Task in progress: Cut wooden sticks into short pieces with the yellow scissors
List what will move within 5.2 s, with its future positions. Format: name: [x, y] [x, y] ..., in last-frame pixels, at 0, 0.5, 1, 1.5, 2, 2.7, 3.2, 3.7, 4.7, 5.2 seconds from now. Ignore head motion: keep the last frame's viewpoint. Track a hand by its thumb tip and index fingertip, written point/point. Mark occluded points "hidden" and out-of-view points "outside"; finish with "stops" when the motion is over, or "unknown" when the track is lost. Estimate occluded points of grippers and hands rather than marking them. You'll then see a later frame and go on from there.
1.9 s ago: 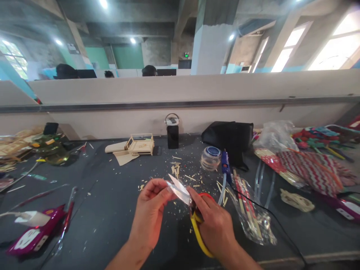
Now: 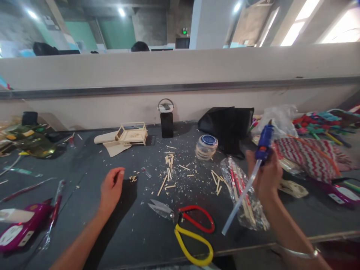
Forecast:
blue hot glue gun: [264, 144] [233, 140] [184, 155] [186, 159] [186, 166] [185, 167] [187, 171] stops
short wooden stick piece: hidden hidden hidden [151, 163] [159, 168] stops
left hand: [124, 172]/[126, 171] [155, 173]/[159, 171] [161, 174]/[164, 176] [151, 163]/[151, 162] [160, 169]/[159, 168] stops
right hand: [246, 151]/[255, 145] [237, 140]/[226, 145] [189, 163]/[185, 174] [192, 172]/[186, 177] [191, 183]/[187, 175] [190, 185]/[186, 180] [191, 186]/[190, 178] [190, 186]/[188, 180] [190, 184]/[190, 180] [188, 184]/[187, 182]

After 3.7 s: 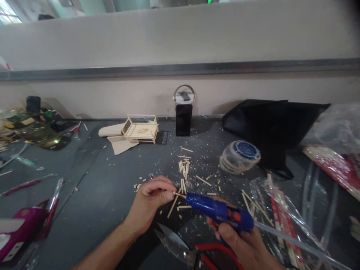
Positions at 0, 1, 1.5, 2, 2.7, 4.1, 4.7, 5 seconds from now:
blue hot glue gun: [222, 213] [222, 212] [221, 211] [233, 176] [245, 142] [234, 151] stops
short wooden stick piece: [174, 193] [174, 193] [174, 193] [163, 182] [125, 177] [112, 176] [125, 186] [122, 186]
left hand: [175, 194]/[175, 192] [175, 194]/[175, 192] [175, 193]/[173, 191] [164, 183]/[163, 182] [124, 178]/[126, 174] [110, 179]/[112, 174] [122, 190]/[125, 183] [121, 190]/[123, 184]

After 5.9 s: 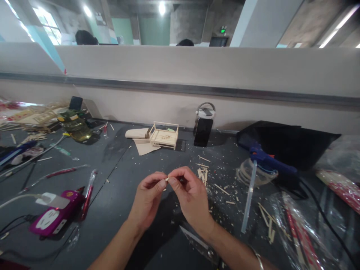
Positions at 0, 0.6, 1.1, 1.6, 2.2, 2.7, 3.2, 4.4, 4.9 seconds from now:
short wooden stick piece: [166, 180] [166, 181] [166, 181] [166, 181] [168, 179] [173, 183] [189, 180] [200, 182] [208, 178]
short wooden stick piece: [168, 178] [168, 180] [168, 180] [167, 179] [168, 178] [174, 182] [189, 178] [201, 181] [209, 176]
left hand: [167, 182]/[165, 179] [167, 183]/[166, 180] [168, 183]/[166, 182] [167, 183]/[165, 180] [167, 182]/[167, 178] [173, 186]/[173, 182] [189, 182]/[189, 179] [199, 183]/[201, 178] [200, 182]/[198, 185]
right hand: [171, 176]/[169, 181] [171, 178]/[170, 183] [172, 178]/[170, 183] [169, 180]/[168, 178] [176, 178]/[171, 175] [178, 183]/[173, 180] [198, 182]/[192, 175] [207, 180]/[200, 181] [211, 175]/[206, 175]

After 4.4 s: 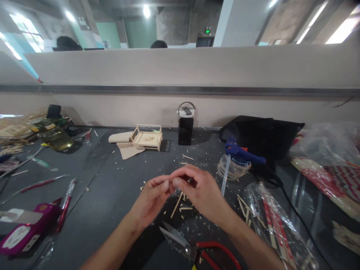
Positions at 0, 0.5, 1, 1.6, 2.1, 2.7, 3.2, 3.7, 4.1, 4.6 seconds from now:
short wooden stick piece: [172, 181] [177, 175] [172, 180] [171, 183] hidden hidden hidden hidden hidden hidden
left hand: [169, 183]/[174, 177] [171, 182]/[169, 185] [171, 186]/[173, 181] [173, 188]/[172, 183] [158, 183]/[158, 183] [148, 183]/[151, 183] [141, 189]/[145, 190] [146, 180]/[149, 183] [188, 140]/[172, 126] [193, 131]/[172, 124]
right hand: [176, 180]/[169, 181] [179, 174]/[174, 174] [173, 178]/[169, 178] [172, 180]/[167, 181] [198, 161]/[192, 158] [198, 167]/[192, 161] [197, 167]/[192, 161] [204, 162]/[198, 157] [286, 134]/[285, 127] [329, 127]/[326, 119]

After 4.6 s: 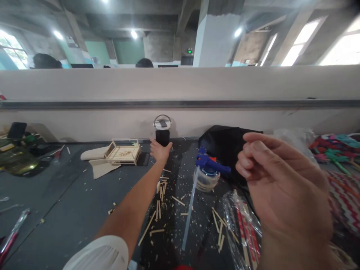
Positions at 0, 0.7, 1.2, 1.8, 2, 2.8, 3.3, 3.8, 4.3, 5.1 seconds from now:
left hand: [170, 143]/[150, 138] [170, 143]/[153, 138] [145, 152]/[153, 152] [115, 186]/[139, 180] [118, 199]/[139, 187] [113, 232]/[114, 228] [97, 219]/[102, 220] [114, 207]/[111, 214] [117, 203]/[119, 205] [124, 198]/[125, 196]
right hand: [250, 144]/[247, 137] [239, 145]/[238, 139] [197, 159]/[193, 155] [131, 208]/[129, 202] [130, 213]/[126, 211] [114, 230]/[111, 233] [117, 240]/[110, 241] [116, 240]/[107, 244] [114, 237]/[116, 238] [124, 227]/[125, 227]

